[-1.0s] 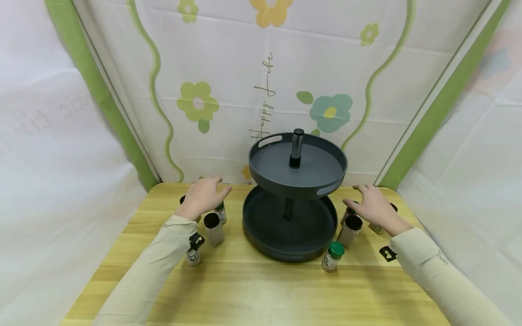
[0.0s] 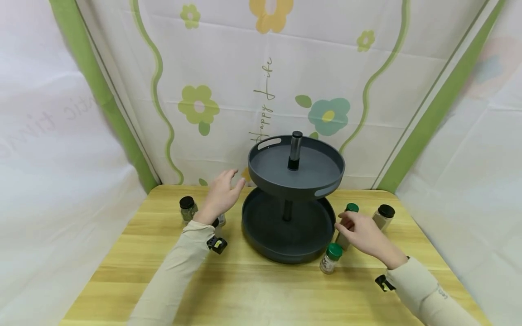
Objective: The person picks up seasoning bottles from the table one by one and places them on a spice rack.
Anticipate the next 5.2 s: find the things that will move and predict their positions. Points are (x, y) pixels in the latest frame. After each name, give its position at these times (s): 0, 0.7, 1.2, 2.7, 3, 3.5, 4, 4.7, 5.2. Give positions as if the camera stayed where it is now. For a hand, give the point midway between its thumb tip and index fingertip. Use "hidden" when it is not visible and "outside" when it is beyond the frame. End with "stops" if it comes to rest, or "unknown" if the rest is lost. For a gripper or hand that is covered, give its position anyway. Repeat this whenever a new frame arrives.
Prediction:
green-capped spice bottle with white label: (330, 258) (330, 258) (331, 258) (331, 254) (334, 249) (339, 237) (346, 220) (352, 202) (356, 186)
left hand: (241, 174) (248, 159) stops
right hand: (338, 223) (330, 246) (330, 254) (331, 254) (334, 248) (339, 238) (347, 221) (354, 202) (357, 184)

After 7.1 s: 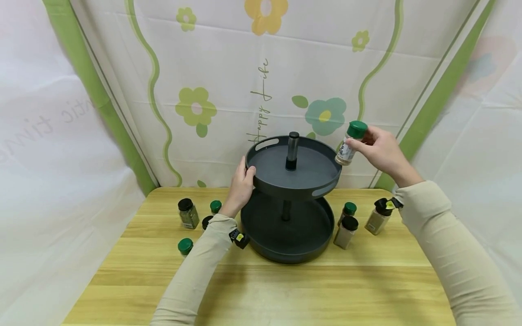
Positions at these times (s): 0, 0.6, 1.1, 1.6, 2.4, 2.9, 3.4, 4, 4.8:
green-capped spice bottle with white label: (350, 143) (337, 141) (330, 142) (329, 145) stops
right hand: (350, 138) (338, 139) (330, 141) (331, 143) (328, 143) (330, 141) (346, 143) (363, 174) (356, 220)

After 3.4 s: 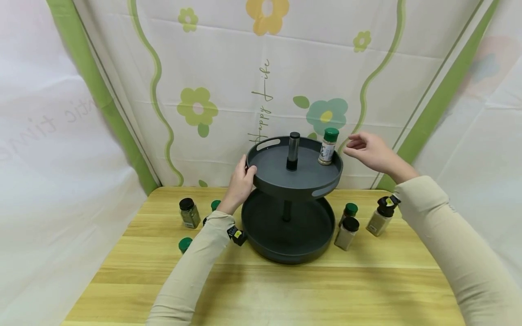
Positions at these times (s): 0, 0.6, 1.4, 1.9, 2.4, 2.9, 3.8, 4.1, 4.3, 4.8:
right hand: (347, 143) (363, 175) (357, 220) (356, 228) (351, 230) (349, 231) (348, 233) (349, 237) (350, 237) (352, 232)

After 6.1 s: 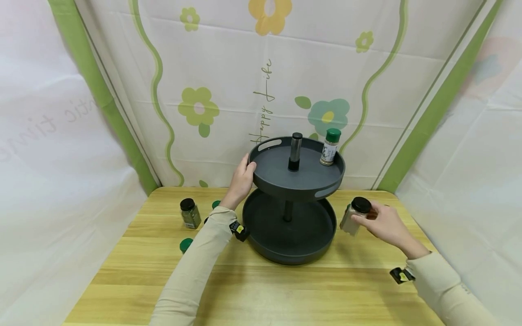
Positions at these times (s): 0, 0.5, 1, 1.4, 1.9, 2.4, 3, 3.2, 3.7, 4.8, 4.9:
black-capped jar of pale powder: (355, 216) (359, 206) (360, 199) (362, 192) (368, 182) (370, 169) (368, 158) (367, 155) (360, 150) (336, 149) (336, 149)
right hand: (358, 217) (360, 206) (362, 198) (364, 190) (370, 181) (371, 168) (372, 157) (371, 155) (363, 147) (338, 146) (337, 147)

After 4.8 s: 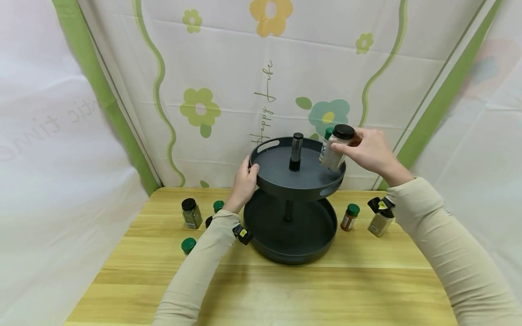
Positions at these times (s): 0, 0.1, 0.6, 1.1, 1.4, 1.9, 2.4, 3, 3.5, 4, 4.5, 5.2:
black-capped jar of pale powder: (337, 149) (337, 149) (336, 155) stops
right hand: (339, 145) (338, 146) (338, 153) (338, 156) (337, 157) (336, 155) (341, 155) (362, 168) (376, 193) (387, 211) (390, 214) (389, 220)

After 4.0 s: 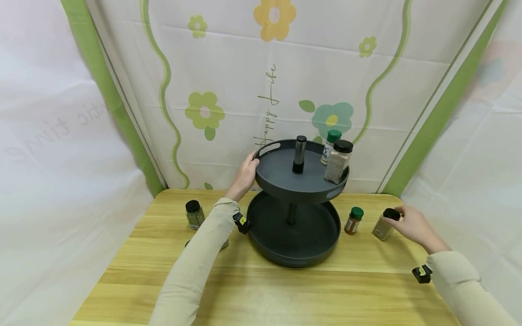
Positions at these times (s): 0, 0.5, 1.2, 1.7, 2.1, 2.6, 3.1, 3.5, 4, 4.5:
black-capped jar of tan spice: (386, 224) (385, 224) (386, 224) (386, 225) (386, 225) (386, 225) (386, 225) (386, 225) (386, 217) (378, 208)
right hand: (391, 214) (395, 217) (394, 223) (391, 221) (390, 220) (389, 224) (388, 224) (388, 226) (388, 219) (381, 207)

